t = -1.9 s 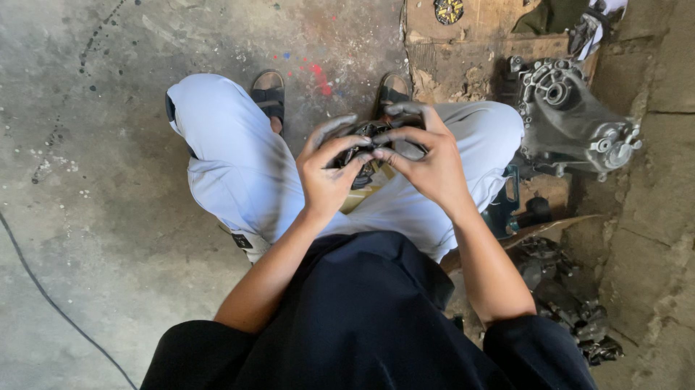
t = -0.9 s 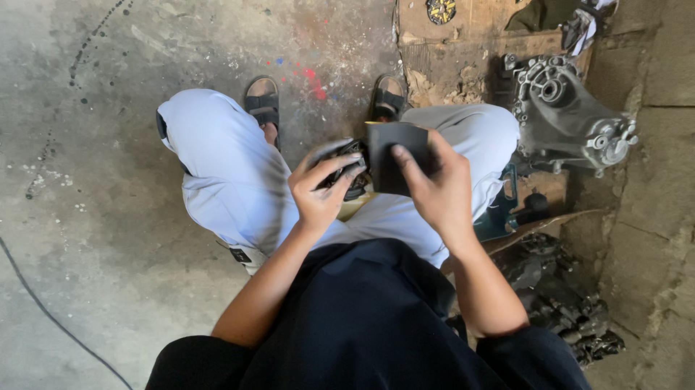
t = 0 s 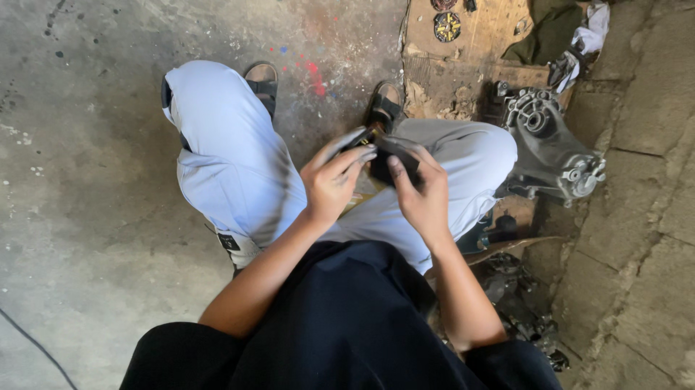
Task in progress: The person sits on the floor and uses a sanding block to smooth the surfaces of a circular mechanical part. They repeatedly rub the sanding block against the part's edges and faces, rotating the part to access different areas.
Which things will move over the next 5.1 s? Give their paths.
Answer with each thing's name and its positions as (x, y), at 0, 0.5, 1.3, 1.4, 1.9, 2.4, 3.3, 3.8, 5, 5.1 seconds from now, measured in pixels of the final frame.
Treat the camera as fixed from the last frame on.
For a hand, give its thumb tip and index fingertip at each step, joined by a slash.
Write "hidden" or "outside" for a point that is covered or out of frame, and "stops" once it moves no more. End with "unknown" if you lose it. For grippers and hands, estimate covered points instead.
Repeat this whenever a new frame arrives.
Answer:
dark gray sanding block: (394, 164) (411, 161) (402, 169) (406, 167) (403, 169) (406, 168) (410, 168) (415, 166) (416, 160) (410, 159)
round black and brass mechanical part: (362, 149) (380, 135) (371, 158) (372, 157) (371, 154) (371, 149) (372, 155) (374, 163) (371, 150) (369, 152)
left hand: (363, 157)/(366, 143) (388, 154)/(394, 136) (370, 157)/(375, 144) (373, 159)/(378, 147) (370, 158)/(378, 144) (377, 155)/(383, 140) (377, 155)/(384, 143) (381, 159)/(387, 149) (367, 150)/(379, 140) (374, 151)/(381, 141)
right hand: (393, 160)/(392, 149) (410, 151)/(414, 143) (400, 159)/(402, 152) (401, 161)/(404, 151) (399, 161)/(403, 145) (407, 172)/(410, 160) (406, 172)/(409, 155) (410, 172)/(413, 159) (413, 160)/(417, 152) (407, 158)/(410, 149)

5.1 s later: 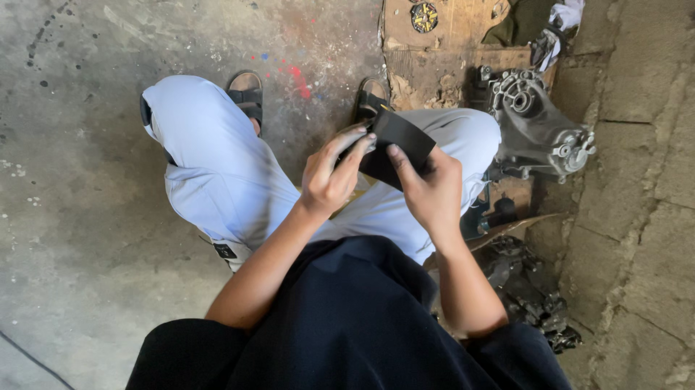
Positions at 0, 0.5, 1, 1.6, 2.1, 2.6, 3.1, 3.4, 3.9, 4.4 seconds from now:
dark gray sanding block: (397, 148) (400, 151) (407, 140) (418, 134) (410, 140) (417, 136) (422, 135) (414, 138) (411, 135) (403, 143)
right hand: (394, 148)/(396, 139) (399, 149)/(404, 139) (401, 139)/(408, 128) (412, 156)/(411, 148) (413, 157)/(413, 154) (412, 156)/(411, 158) (417, 155)/(419, 150) (417, 154)/(421, 150) (410, 155)/(414, 147) (405, 162)/(408, 142)

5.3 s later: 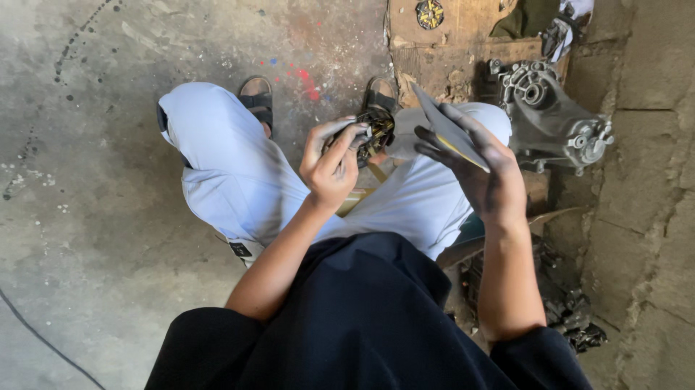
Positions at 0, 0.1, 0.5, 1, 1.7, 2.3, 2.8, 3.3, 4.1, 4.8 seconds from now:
dark gray sanding block: (447, 130) (462, 127) (404, 127) (399, 134) (399, 148) (403, 146) (400, 153) (392, 164) (390, 166) (397, 154)
left hand: (352, 135)/(357, 123) (350, 134)/(357, 120) (347, 136)/(354, 122) (359, 138)/(366, 129) (362, 139)/(369, 131) (361, 140)/(371, 129) (357, 140)/(366, 128) (352, 137)/(363, 125) (352, 137)/(360, 127) (355, 138)/(366, 128)
right hand: (470, 149)/(452, 110) (465, 157)/(450, 121) (405, 137)/(414, 123) (392, 144)/(398, 132) (398, 150)/(401, 146) (399, 154)/(403, 152) (394, 160)/(397, 145) (391, 166)/(392, 149) (391, 165)/(392, 149) (397, 157)/(397, 142)

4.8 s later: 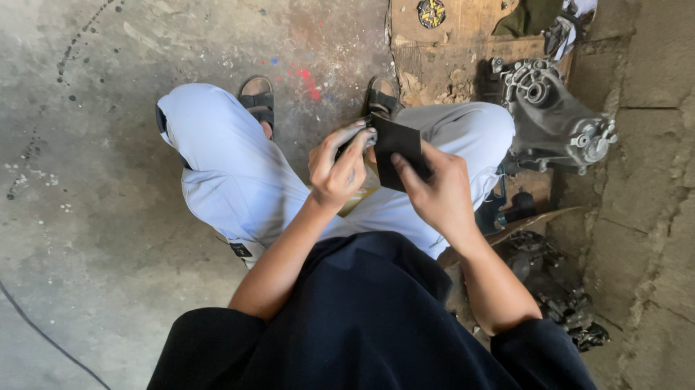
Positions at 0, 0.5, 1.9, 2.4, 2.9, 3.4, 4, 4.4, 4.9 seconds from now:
dark gray sanding block: (397, 154) (401, 146) (422, 153) (422, 169) (480, 145) (445, 154) (429, 164) (436, 168) (444, 135)
round black and brass mechanical part: (358, 141) (358, 144) (363, 137) (366, 163) (376, 159) (379, 168) (378, 160) (386, 165) (388, 172)
left hand: (355, 138)/(367, 127) (357, 140)/(367, 130) (351, 128)/(352, 115) (370, 152)/(375, 135) (383, 160)/(381, 143) (388, 157)/(382, 141) (386, 157)/(393, 143) (387, 160)/(400, 143) (393, 164)/(393, 146)
right hand: (397, 156)/(397, 141) (399, 156)/(399, 145) (422, 155)/(419, 144) (424, 172)/(420, 162) (473, 154)/(464, 135) (432, 168)/(417, 159) (426, 186)/(402, 172) (432, 181)/(422, 168) (442, 142)/(442, 131)

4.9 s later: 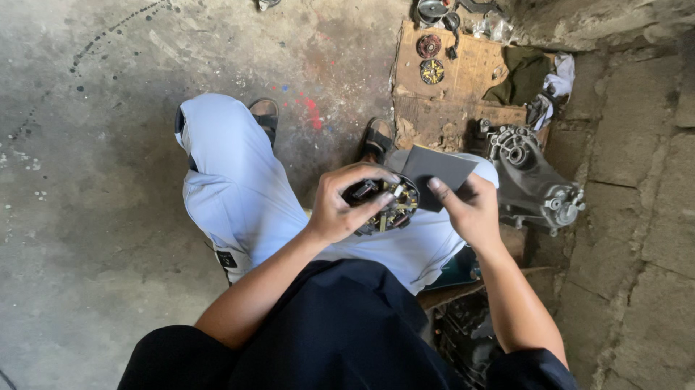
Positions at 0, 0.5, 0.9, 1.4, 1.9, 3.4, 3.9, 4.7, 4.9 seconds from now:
dark gray sanding block: (437, 178) (447, 199) (428, 213) (457, 209) (416, 206) (401, 203) (408, 195) (411, 193) (408, 199)
round black and brass mechanical part: (383, 203) (382, 202) (373, 205) (385, 201) (371, 201) (360, 195) (362, 203) stops
left hand: (389, 196)/(392, 179) (391, 205)/(388, 185) (389, 202)/(395, 186) (392, 205)/(390, 188) (380, 201)/(380, 183) (371, 192)/(377, 172) stops
right hand: (434, 184)/(435, 174) (434, 208)/(437, 192) (418, 222)/(405, 216) (442, 208)/(440, 199) (422, 207)/(416, 197) (399, 247)/(385, 201) (411, 232)/(395, 191) (411, 234)/(393, 190) (409, 244)/(390, 197)

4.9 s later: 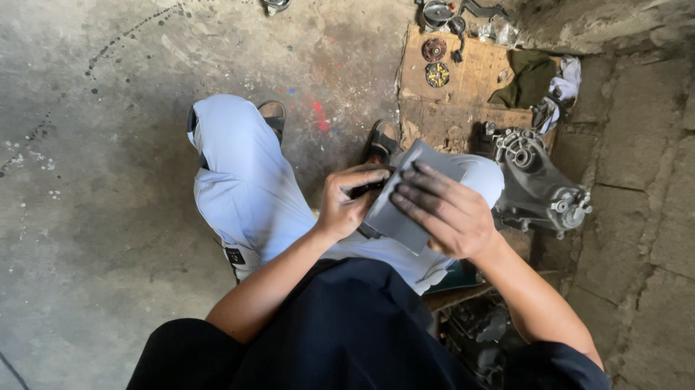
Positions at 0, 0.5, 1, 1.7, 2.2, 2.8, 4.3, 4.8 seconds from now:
dark gray sanding block: (414, 196) (410, 211) (412, 215) (405, 189) (402, 175) (404, 187) (432, 169) (400, 186)
round black and brass mechanical part: (367, 200) (370, 199) (375, 196) (373, 172) (372, 151) (373, 160) (381, 166) (375, 160)
left hand: (379, 191)/(388, 173) (377, 191)/(386, 172) (387, 187)/(389, 170) (382, 162)/(385, 148) (386, 141)/(392, 128) (385, 152)/(391, 136) (389, 154)/(391, 140) (388, 159)/(393, 141)
right hand: (415, 240)/(396, 195) (411, 226)/(392, 210) (416, 225)/(400, 202) (414, 191)/(393, 165) (411, 172)/(394, 151) (411, 184)/(392, 164) (419, 169)/(421, 143) (409, 177)/(393, 156)

